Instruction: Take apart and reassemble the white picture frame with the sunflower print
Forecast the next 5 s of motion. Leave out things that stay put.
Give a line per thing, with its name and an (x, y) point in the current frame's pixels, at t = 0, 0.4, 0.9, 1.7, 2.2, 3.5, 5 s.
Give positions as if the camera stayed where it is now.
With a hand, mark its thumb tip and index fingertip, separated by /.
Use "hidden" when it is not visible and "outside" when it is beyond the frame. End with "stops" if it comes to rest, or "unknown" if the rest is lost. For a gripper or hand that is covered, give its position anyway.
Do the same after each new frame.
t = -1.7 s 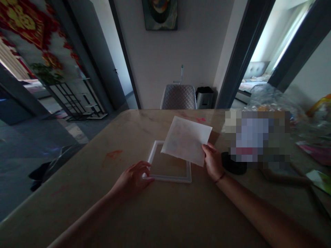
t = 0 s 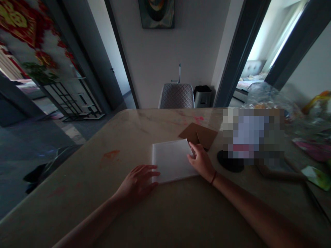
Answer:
white picture frame: (175, 161) (175, 161) (174, 160) (172, 159) (169, 157) (172, 158) (180, 160)
brown backing board with stand: (198, 136) (198, 136) (198, 136) (183, 131) (176, 134) (172, 158) (180, 160)
left hand: (156, 183)/(160, 176) (156, 183)/(160, 175) (156, 186)/(159, 175) (154, 180)/(157, 172) (155, 176)/(154, 169) (152, 176)/(154, 165) (155, 179)/(158, 176)
right hand: (189, 155)/(187, 144) (192, 152)/(189, 150) (199, 147)/(202, 140) (194, 146)/(191, 138) (191, 152)/(189, 145) (185, 158)/(182, 151) (181, 157)/(185, 153)

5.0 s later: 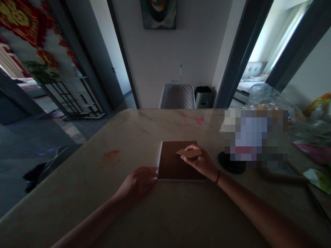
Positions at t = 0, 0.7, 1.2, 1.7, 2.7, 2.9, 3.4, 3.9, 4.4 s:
white picture frame: (180, 161) (181, 163) (183, 164) (179, 162) (180, 161) (179, 163) (181, 164) (179, 164) (168, 158)
brown backing board with stand: (181, 161) (181, 162) (184, 163) (182, 157) (182, 160) (182, 161) (182, 164) (175, 160) (168, 158)
left hand: (155, 180)/(159, 176) (157, 182)/(163, 170) (158, 183)/(163, 170) (157, 182)/(158, 172) (159, 184)/(159, 168) (160, 188)/(160, 163) (159, 190)/(162, 165) (160, 188)/(160, 165) (147, 169)/(149, 163)

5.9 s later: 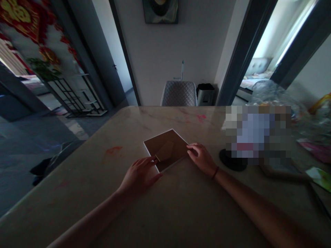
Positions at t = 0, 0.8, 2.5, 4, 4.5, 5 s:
white picture frame: (167, 149) (167, 149) (165, 145) (162, 152) (160, 146) (160, 145)
brown backing board with stand: (167, 149) (167, 149) (165, 145) (162, 152) (160, 146) (160, 146)
left hand: (160, 174)/(158, 163) (159, 174)/(166, 166) (155, 167)/(142, 145) (145, 153)/(145, 151) (148, 157)/(145, 147) (150, 161)/(142, 152)
right hand: (189, 151)/(186, 148) (186, 153)/(185, 149) (183, 155)/(189, 139) (179, 164)/(182, 147) (183, 153)/(183, 145) (180, 156)/(181, 145)

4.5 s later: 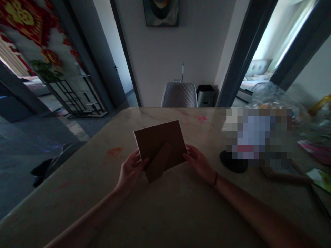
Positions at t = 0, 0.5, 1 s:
left hand: (150, 158)/(146, 148) (151, 163)/(143, 153) (157, 166)/(157, 172)
right hand: (183, 154)/(184, 146) (181, 157)/(182, 146) (173, 164)/(186, 141)

